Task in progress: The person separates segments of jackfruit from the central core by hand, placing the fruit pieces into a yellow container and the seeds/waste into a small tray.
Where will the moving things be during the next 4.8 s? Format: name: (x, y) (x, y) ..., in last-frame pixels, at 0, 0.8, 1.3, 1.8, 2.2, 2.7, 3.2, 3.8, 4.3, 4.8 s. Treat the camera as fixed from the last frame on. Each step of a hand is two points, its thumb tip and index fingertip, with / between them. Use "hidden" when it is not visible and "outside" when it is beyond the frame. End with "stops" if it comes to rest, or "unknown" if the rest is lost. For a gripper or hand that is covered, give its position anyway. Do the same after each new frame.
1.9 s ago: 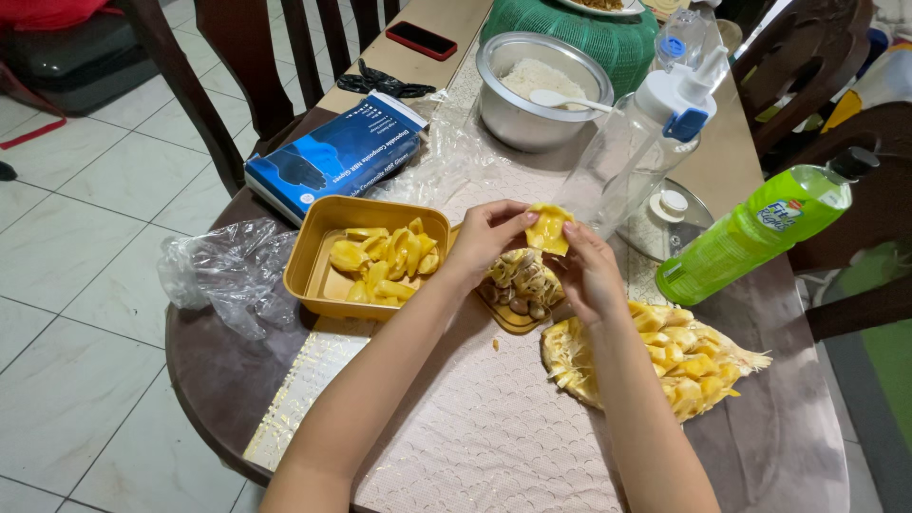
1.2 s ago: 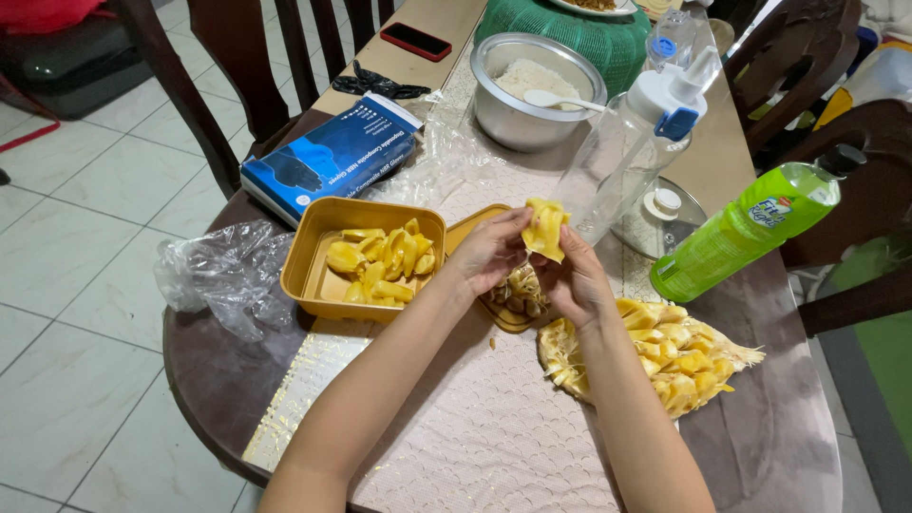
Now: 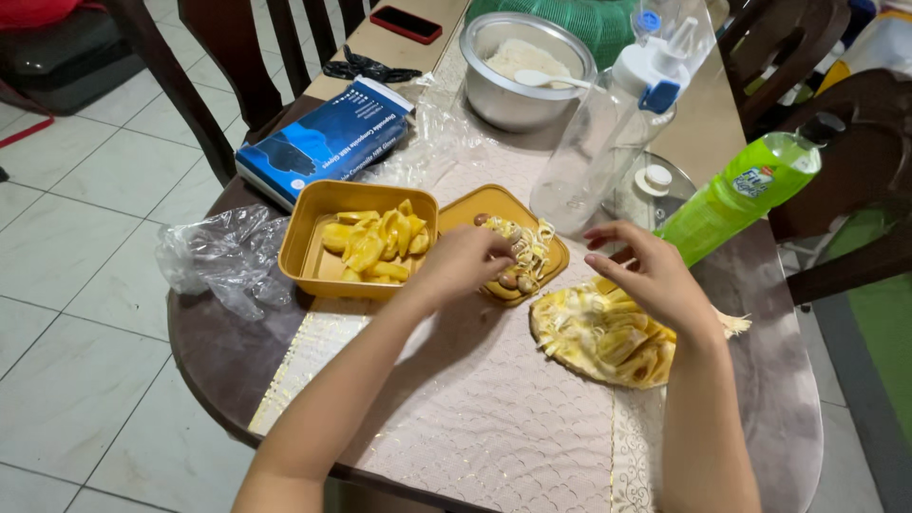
large jackfruit section with rind: (621, 335) (673, 325) (668, 326) (654, 332) (655, 329) (658, 328) (651, 329) (654, 333) (662, 349) (662, 349)
small yellow jackfruit pod: hidden hidden hidden hidden hidden hidden hidden (557, 208) (538, 227) (522, 208)
left hand: (506, 264)/(510, 258) (624, 286)/(633, 265) (631, 291)/(630, 273) (614, 296)/(606, 289) (612, 297)/(596, 293) (607, 288)/(598, 288) (604, 281)/(595, 278) (550, 210)/(529, 213) (540, 231)/(519, 226) (526, 205)/(509, 197)
right hand: (591, 260)/(591, 239) (677, 292)/(681, 277) (666, 291)/(658, 275) (665, 294)/(658, 281) (663, 288)/(662, 286) (668, 293)/(665, 290) (670, 296)/(666, 292) (668, 293)/(666, 288) (575, 258)/(583, 230) (543, 218)/(537, 209)

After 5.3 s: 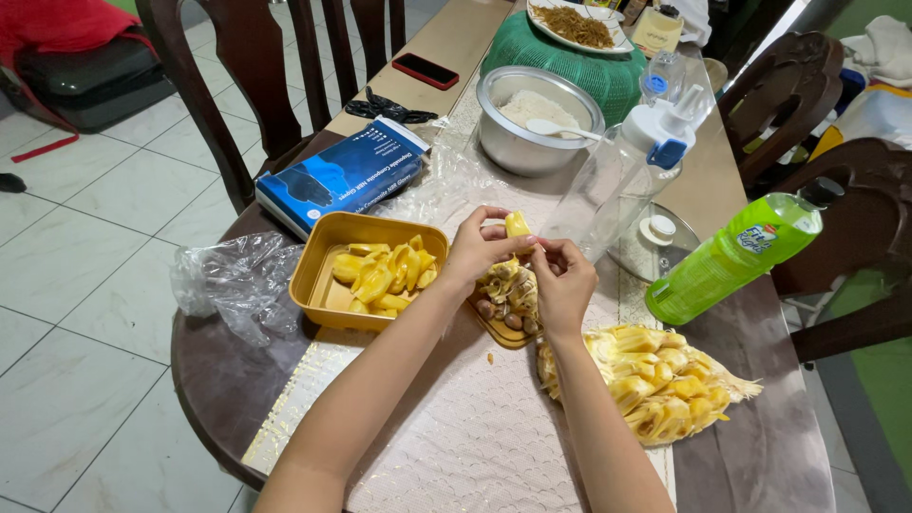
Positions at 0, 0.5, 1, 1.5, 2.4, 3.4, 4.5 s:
small yellow jackfruit pod: (516, 231) (508, 234) (455, 195) (499, 218) (526, 242) (538, 237) (564, 234)
left hand: (527, 241)/(510, 217) (511, 239)/(492, 213) (456, 193)/(444, 178) (495, 212)/(496, 204) (532, 263)/(539, 224) (539, 251)/(537, 230) (531, 261)/(540, 260)
right hand: (536, 245)/(537, 243) (534, 247)/(532, 244) (563, 250)/(559, 242) (534, 261)/(535, 258) (543, 253)/(541, 229) (548, 245)/(547, 232) (573, 236)/(573, 231)

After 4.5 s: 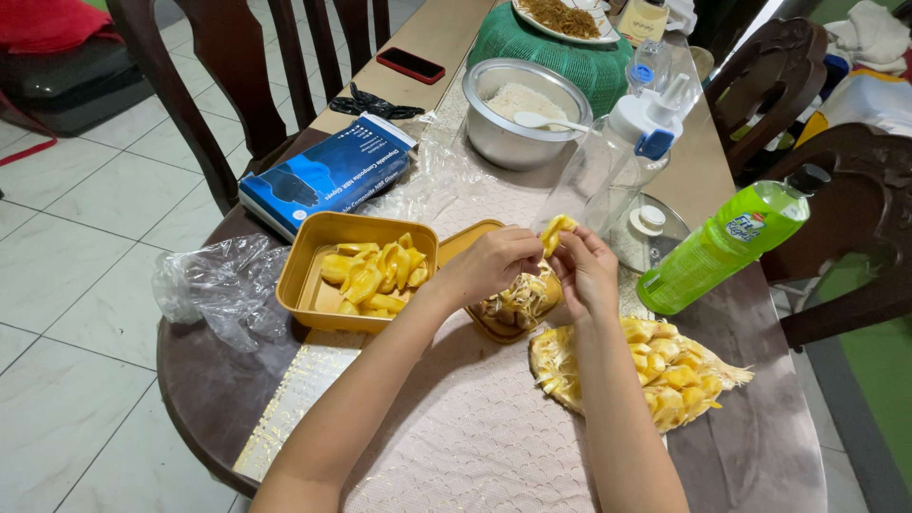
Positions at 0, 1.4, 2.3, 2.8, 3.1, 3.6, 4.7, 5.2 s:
small yellow jackfruit pod: (557, 232) (522, 261) (521, 257) (532, 255) (536, 236) hidden hidden hidden
left hand: (524, 260)/(534, 259) (508, 260)/(491, 265) (510, 259)/(494, 258) (483, 257)/(472, 255) (505, 282)/(490, 269) (509, 276)/(516, 256) (618, 396)/(650, 374) (610, 395)/(631, 371)
right hand: (566, 233)/(566, 228) (522, 262)/(529, 253) (522, 260)/(528, 250) (539, 254)/(537, 246) (547, 237)/(545, 223) (452, 252)/(450, 239) (661, 341)/(654, 331) (647, 372)/(639, 328)

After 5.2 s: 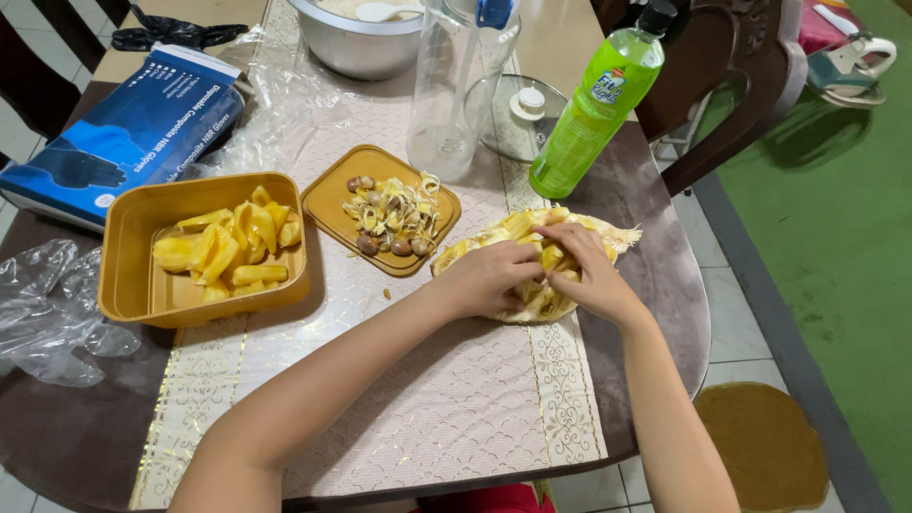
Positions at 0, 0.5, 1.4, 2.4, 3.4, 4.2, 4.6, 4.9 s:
large jackfruit section with rind: (532, 265) (534, 263) (536, 272) (540, 270) (558, 276) stops
pale yellow jackfruit pod with fibers: hidden (523, 273) (532, 281) (531, 289) (386, 207) (408, 211) stops
left hand: (523, 308)/(538, 280) (537, 286)/(514, 267) (520, 321)/(514, 297) (514, 305)/(507, 308) (401, 222)/(384, 209) (405, 230)/(396, 204) (403, 231)/(396, 208) (402, 233)/(390, 211)
right hand: (552, 277)/(538, 234) (533, 284)/(531, 260) (545, 279)/(543, 264) (554, 288)/(552, 273) (425, 226)/(422, 198) (419, 233)/(417, 207) (422, 240)/(414, 207) (424, 241)/(420, 205)

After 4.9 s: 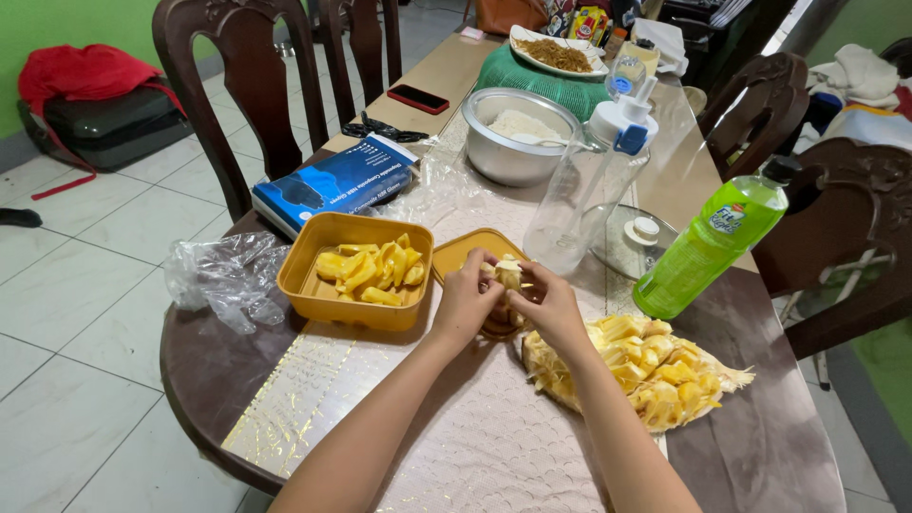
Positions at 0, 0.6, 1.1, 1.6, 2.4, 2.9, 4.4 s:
pale yellow jackfruit pod with fibers: (507, 274) (512, 278) (517, 278) (517, 276) (521, 250) (529, 227) (504, 237)
left hand: (498, 283)/(493, 264) (483, 269)/(491, 253) (512, 271)/(509, 266) (502, 286)/(500, 265) (511, 249)/(514, 239) (517, 222)/(517, 220) (498, 245)/(485, 242)
right hand: (514, 297)/(516, 268) (522, 293)/(522, 274) (527, 288)/(525, 275) (515, 284)/(512, 265) (536, 248)/(536, 242) (530, 235)/(521, 230) (505, 250)/(507, 229)

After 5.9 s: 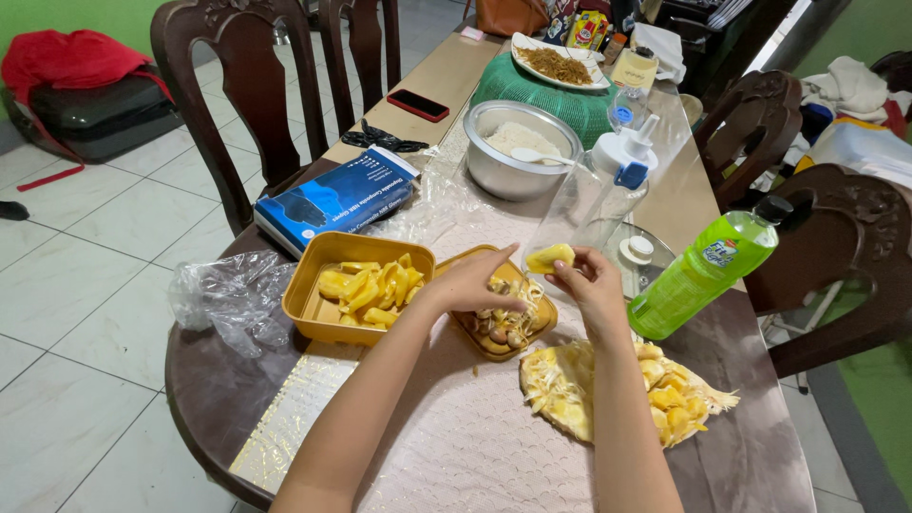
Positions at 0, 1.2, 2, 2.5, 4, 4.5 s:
pale yellow jackfruit pod with fibers: (549, 258) (524, 271) (521, 266) (532, 267) (532, 261) (519, 264)
left hand: (521, 308)/(515, 247) (527, 267)/(529, 243) (514, 267)/(513, 254) (492, 303)/(495, 284) (526, 263)/(527, 253) (515, 258)/(515, 253)
right hand: (562, 263)/(561, 252) (533, 279)/(533, 260) (528, 279)/(521, 262) (543, 272)/(544, 255) (541, 265)/(543, 249) (533, 269)/(533, 238)

